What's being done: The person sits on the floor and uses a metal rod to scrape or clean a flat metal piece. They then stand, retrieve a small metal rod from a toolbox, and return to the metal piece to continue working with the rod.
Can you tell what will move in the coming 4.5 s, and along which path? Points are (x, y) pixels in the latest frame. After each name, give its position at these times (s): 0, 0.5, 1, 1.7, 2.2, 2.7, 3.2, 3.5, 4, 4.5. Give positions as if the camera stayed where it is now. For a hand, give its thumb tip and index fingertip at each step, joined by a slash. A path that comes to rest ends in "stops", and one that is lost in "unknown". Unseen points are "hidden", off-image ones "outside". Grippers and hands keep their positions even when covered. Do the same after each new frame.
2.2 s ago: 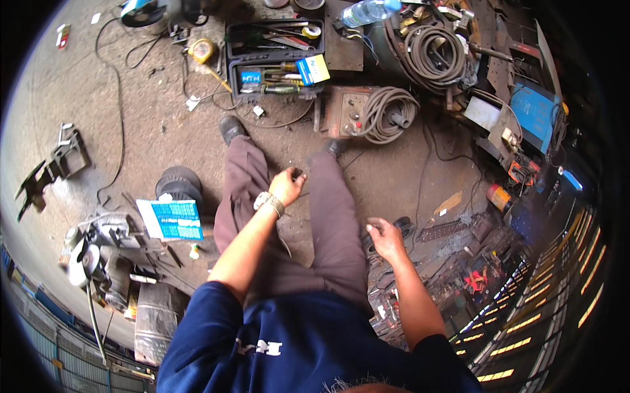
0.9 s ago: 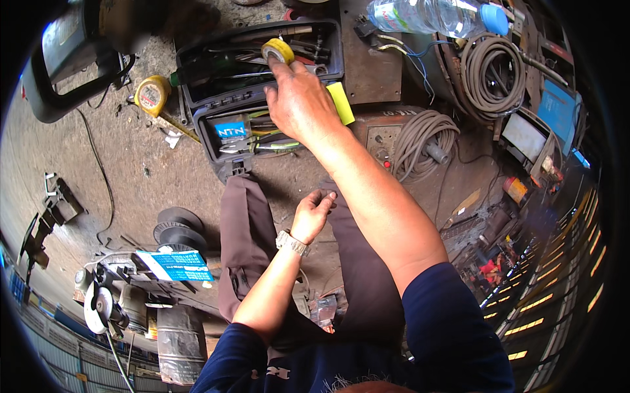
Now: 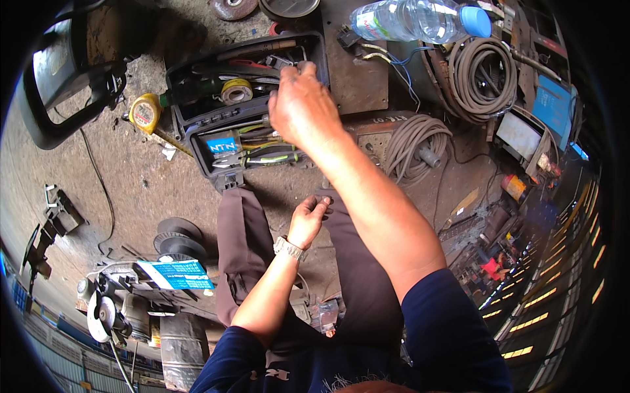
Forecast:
dark grey metal tool: (281, 64) (286, 65) (307, 63) (234, 67) stops
small shiny metal rod: hidden hidden hidden hidden hidden hidden (316, 75) (326, 159) (335, 176) (376, 117)
left hand: (327, 200)/(330, 202) (327, 198)/(330, 201) (325, 195)/(330, 198) (324, 195)/(328, 197) (324, 194)/(329, 196) (319, 190)/(322, 189) (317, 187)/(324, 191) (306, 183)/(313, 179) (307, 184)/(311, 183) (301, 185)/(308, 184)
right hand: (279, 96)/(292, 79) (292, 78)/(305, 55) (308, 79)/(322, 60) (309, 114)/(309, 102) (313, 69)/(313, 69) (311, 67)/(312, 68) (330, 81)/(337, 77) (337, 169)/(338, 166) (344, 184)/(348, 185) (371, 127)/(373, 128)

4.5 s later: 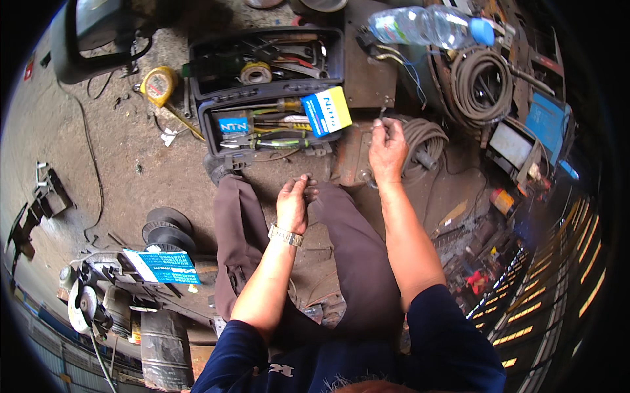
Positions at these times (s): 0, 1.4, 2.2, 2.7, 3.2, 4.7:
small shiny metal rod: (381, 115) (331, 220) (264, 298) (239, 323) (192, 359) hidden
small dark metal piece: hidden (308, 228) (247, 301) (222, 322) (256, 365) hidden
left hand: (303, 177)/(309, 177) (317, 227)/(314, 226) (257, 308)/(254, 296) (230, 329)/(232, 321) (186, 364)/(185, 356) unknown
right hand: (375, 123)/(377, 125) (346, 225)/(344, 216) (265, 293)/(269, 287) (244, 323)/(246, 320) (258, 375)/(253, 354) unknown

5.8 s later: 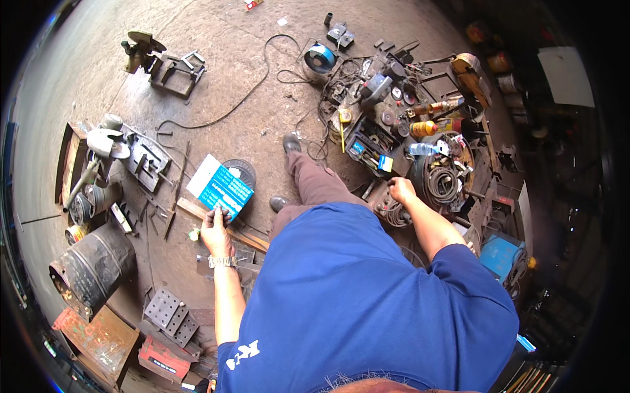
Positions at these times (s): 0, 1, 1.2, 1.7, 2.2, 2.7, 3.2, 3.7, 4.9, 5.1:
small shiny metal rod: (387, 182) (352, 52) (324, 57) (338, 30) (336, 43) stops
small dark metal piece: (222, 211) outside outside hidden hidden hidden hidden hidden hidden hidden
left hand: (218, 208)/(220, 208) (254, 3)/(253, 6) outside (312, 24)/(310, 27) (308, 21)/(309, 25) (318, 20)/(315, 24) stops
right hand: (391, 185)/(389, 182) (353, 55)/(355, 57) (332, 55)/(333, 57) (338, 29)/(339, 32) (334, 41)/(335, 43) stops

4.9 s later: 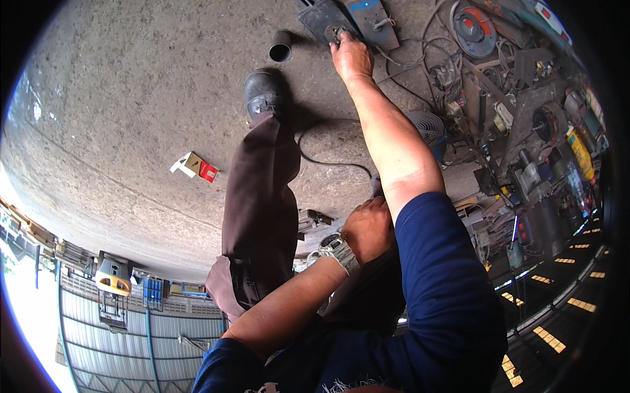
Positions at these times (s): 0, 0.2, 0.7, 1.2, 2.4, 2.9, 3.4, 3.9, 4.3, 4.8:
right hand: (331, 43)/(342, 37) (331, 43)/(340, 38) (332, 43)/(340, 38) (335, 41)/(343, 38) (330, 34)/(339, 31) (329, 33)/(341, 31) (348, 43)/(357, 42) (342, 39)/(353, 41) (339, 38)/(350, 38) (339, 36)/(348, 37)

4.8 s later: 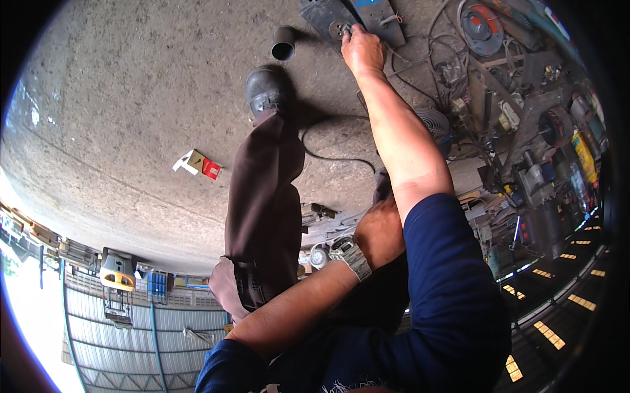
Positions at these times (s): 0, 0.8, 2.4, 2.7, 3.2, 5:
small shiny metal rod: (346, 29) (342, 30) outside outside outside outside
left hand: (413, 228)/(404, 212) (412, 229)/(405, 212) outside outside outside (203, 301)/(208, 300)
right hand: (343, 33)/(353, 34) (342, 33)/(348, 39) outside outside outside outside

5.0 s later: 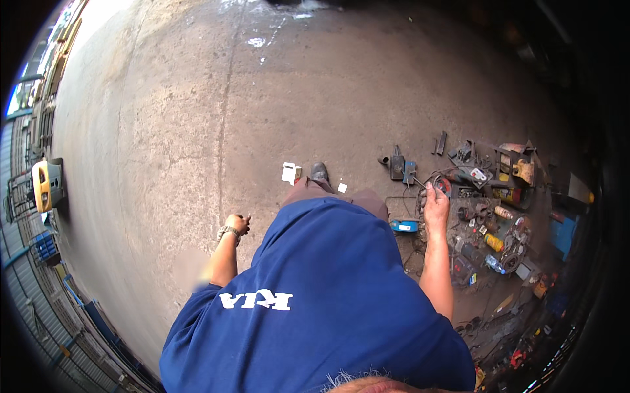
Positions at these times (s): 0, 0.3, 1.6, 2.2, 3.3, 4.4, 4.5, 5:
small shiny metal rod: (418, 181) (403, 113) outside outside (116, 2) (138, 32) (143, 44) (165, 71)
small dark metal piece: (247, 218) (263, 143) outside (116, 0) (115, 4) (142, 28) (150, 41) hidden
left hand: (250, 215)/(248, 222) (269, 136)/(268, 139) outside (116, 1)/(113, 4) (112, 5)/(110, 9) (132, 35)/(136, 34) (139, 51)/(143, 47) (284, 69)/(292, 67)
right hand: (430, 183)/(424, 194) (408, 106)/(408, 114) outside outside outside (140, 31)/(142, 33) (144, 42)/(145, 45) (166, 70)/(165, 67)

